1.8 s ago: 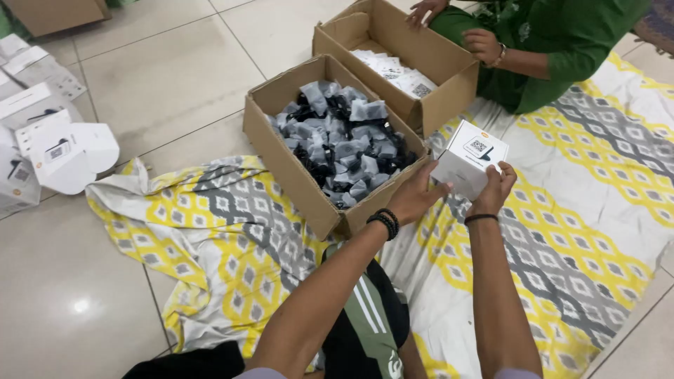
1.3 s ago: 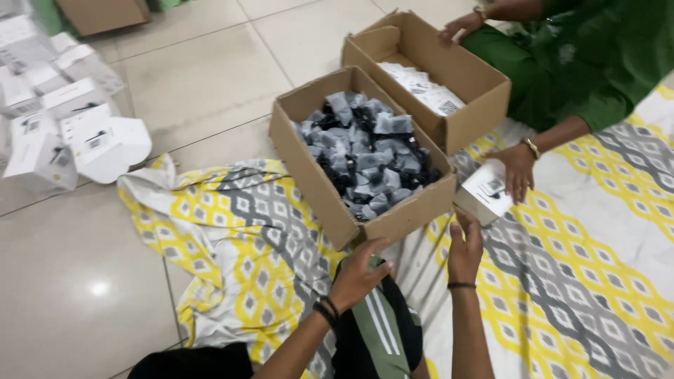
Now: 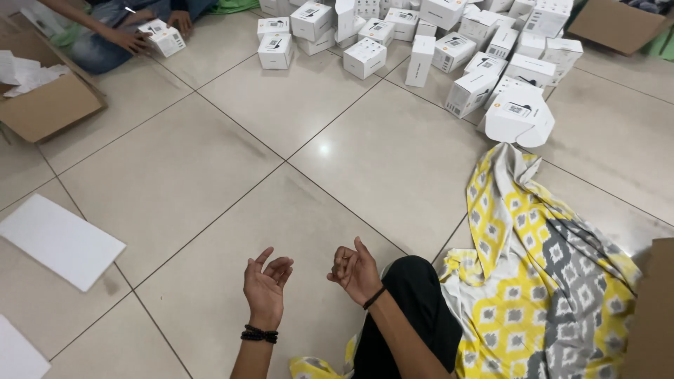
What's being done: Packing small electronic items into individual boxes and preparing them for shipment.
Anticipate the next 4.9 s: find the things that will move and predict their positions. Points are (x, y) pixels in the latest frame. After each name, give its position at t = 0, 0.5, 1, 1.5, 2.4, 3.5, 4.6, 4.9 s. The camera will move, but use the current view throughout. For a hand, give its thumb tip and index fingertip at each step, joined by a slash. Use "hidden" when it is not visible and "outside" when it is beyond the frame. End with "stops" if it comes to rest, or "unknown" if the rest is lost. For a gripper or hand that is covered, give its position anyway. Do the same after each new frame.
white product box: (163, 38) (163, 38) (163, 38) (163, 38) (340, 252) (539, 318) (532, 325) (519, 319)
left hand: (250, 260)/(269, 249) (274, 263)/(293, 257) (275, 255)/(286, 249) (247, 245)/(273, 234) (343, 265)/(318, 248) (482, 325)/(509, 313) (536, 293)/(526, 277) (535, 308)/(536, 302)
right hand: (358, 233)/(340, 259) (368, 238)/(346, 246) (376, 249)/(353, 253) (379, 247)/(356, 252) (357, 262)/(365, 252) (532, 346)/(515, 345) (485, 363)/(493, 332) (487, 356)/(496, 333)

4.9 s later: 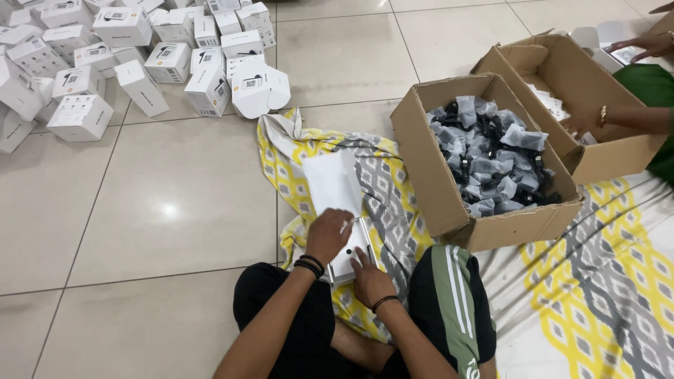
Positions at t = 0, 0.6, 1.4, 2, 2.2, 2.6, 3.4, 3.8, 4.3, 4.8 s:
white cardboard insert: (351, 251) (353, 240) (280, 234) (283, 241) stops
coiled black cable: hidden hidden hidden hidden (513, 183) (518, 172) (502, 192) (349, 249) (349, 255) (349, 255)
adapter in translucent bag: hidden hidden hidden hidden hidden hidden (376, 240) (326, 268) (349, 268) (348, 280)
left hand: (350, 225)/(349, 219) (352, 248)/(353, 222) (300, 239)/(289, 223) (403, 225)/(403, 214) (445, 211)/(448, 202) (468, 189)/(475, 185) (369, 236)/(375, 233) (319, 261)/(319, 266) (334, 279)/(336, 277) (339, 275)/(337, 272)
right hand: (359, 281)/(353, 260) (356, 285)/(355, 276) (390, 243)/(393, 232) (475, 186)/(481, 179) (508, 186)/(512, 182) (520, 185)/(523, 182) (498, 191)/(500, 188) (362, 249)/(359, 245) (342, 284)/(342, 277) (344, 300)/(344, 279)

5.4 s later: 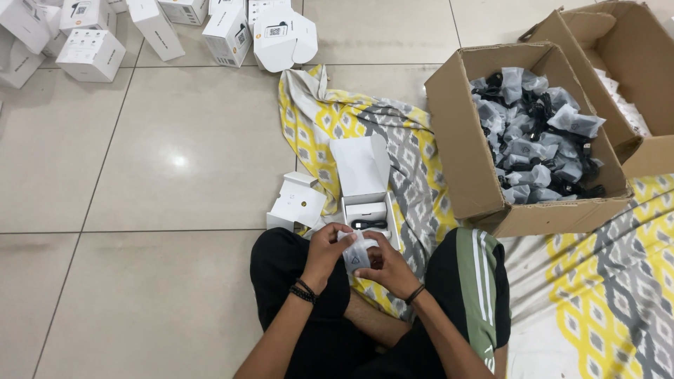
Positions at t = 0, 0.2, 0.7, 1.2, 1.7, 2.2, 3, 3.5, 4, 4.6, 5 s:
white cardboard insert: (297, 203) (297, 203) (297, 203) (297, 203) (297, 203) (300, 202) (292, 202) (363, 212) (368, 216) stops
adapter in translucent bag: (357, 253) (359, 250) (369, 224) (367, 217) (366, 215) (367, 218) (367, 218) hidden hidden hidden hidden
left hand: (354, 238)/(351, 234) (350, 239)/(355, 239) (357, 236)/(356, 212) (356, 238)/(355, 213) (355, 241)/(354, 214) (311, 219)/(285, 213) (313, 226)/(283, 211) (347, 231)/(329, 206) (348, 233)/(344, 217) (346, 233)/(342, 219) (352, 231)/(348, 222)
right hand: (356, 274)/(362, 239) (359, 263)/(360, 245) (368, 222)/(370, 231) (368, 214)/(371, 213) (370, 218)/(373, 210) (312, 195)/(309, 180) (310, 192)/(307, 180) (387, 205)/(394, 191) (392, 216)/(397, 201) (389, 223)/(395, 205) (391, 226)/(395, 208)

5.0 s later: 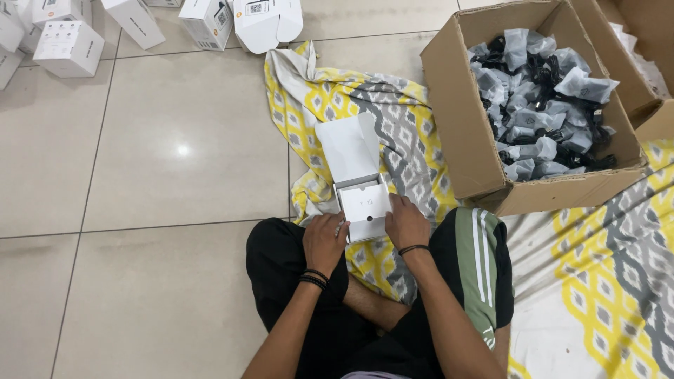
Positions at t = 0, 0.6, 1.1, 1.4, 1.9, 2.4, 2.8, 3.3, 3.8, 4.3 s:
white product box: (362, 200) (359, 199) (362, 197) (362, 194) (369, 200) (374, 216) (371, 210) (375, 221) (374, 222) (400, 206)
left hand: (348, 223)/(343, 214) (352, 218)/(346, 197) (360, 200)/(347, 177) (329, 155)/(337, 156) (315, 177)/(336, 175) (349, 200)/(341, 188) (344, 204)/(340, 192) (335, 200)/(350, 197) (343, 210)/(346, 201) (385, 222)/(361, 191)
right hand: (389, 214)/(392, 195) (387, 224)/(391, 188) (382, 204)/(395, 181) (396, 144)/(382, 154) (420, 163)/(393, 167) (389, 195)/(392, 179) (399, 201)/(390, 198) (415, 203)/(401, 199) (409, 207)/(400, 201) (427, 211)/(428, 193)

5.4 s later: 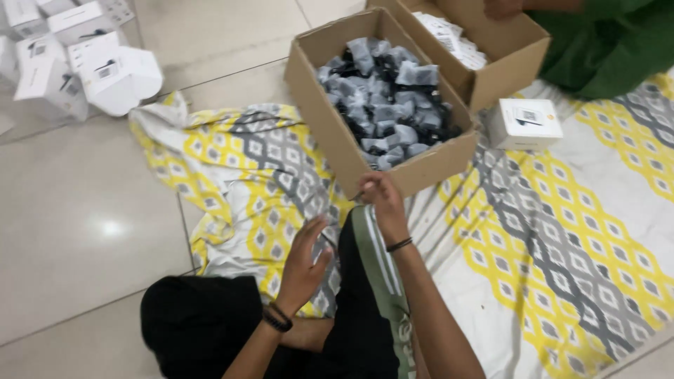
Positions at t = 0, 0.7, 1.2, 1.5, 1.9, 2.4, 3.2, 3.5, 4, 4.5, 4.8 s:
white product box: hidden outside (175, 268) (266, 223) (274, 231) (271, 232) (277, 218) (280, 218) (283, 228) (278, 222) (273, 215)
white cardboard insert: hidden hidden hidden hidden hidden hidden (280, 232) (284, 228) (271, 213) (209, 241) (203, 232)
left hand: (330, 248)/(325, 221) outside (156, 316)/(125, 294) (257, 244)/(243, 243) (255, 251)/(259, 250) (268, 249)/(273, 241) (277, 224)/(276, 210) (279, 228)/(277, 210) (273, 221)/(260, 199) (207, 243)/(184, 236) (225, 248)/(197, 229)
right hand: (369, 184)/(365, 180) outside (193, 262)/(185, 231) (273, 227)/(274, 204) (289, 301)/(284, 290) (297, 281)/(301, 277) (289, 275)/(292, 258) (290, 275)/(295, 260) (292, 273)/(294, 251) (285, 272)/(291, 244) (292, 244)/(299, 227)

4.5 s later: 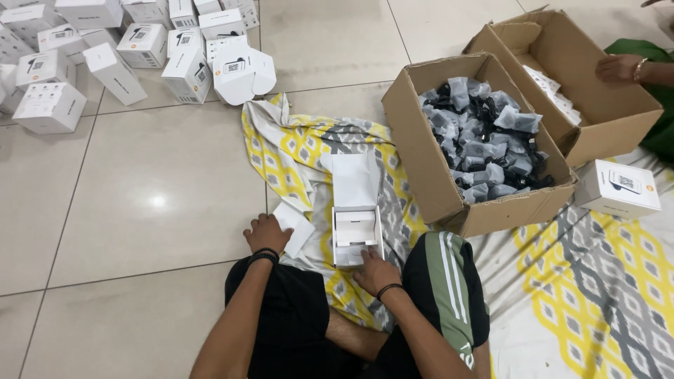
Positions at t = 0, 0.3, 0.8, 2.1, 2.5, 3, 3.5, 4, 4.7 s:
coiled black cable: hidden hidden hidden (438, 186) (374, 221) (364, 227) (353, 233) (368, 224) hidden
adapter in translucent bag: hidden hidden hidden (526, 165) (503, 179) (388, 232) (370, 239) (395, 226) (367, 247)
left hand: (290, 230)/(271, 219) (307, 238)/(288, 215) (385, 228)/(380, 206) (427, 190)/(425, 182) (361, 230)/(360, 221) (380, 242)/(380, 233) (362, 245)/(362, 247) (357, 232)/(358, 233) (362, 230)/(363, 233)
right hand: (356, 274)/(364, 250) (376, 249)/(382, 235) (473, 175)/(467, 169) (540, 157)/(536, 158) (546, 168)/(541, 167) (407, 207)/(403, 207) (377, 249)/(372, 245) (399, 238)/(399, 234) (370, 258)/(376, 228)

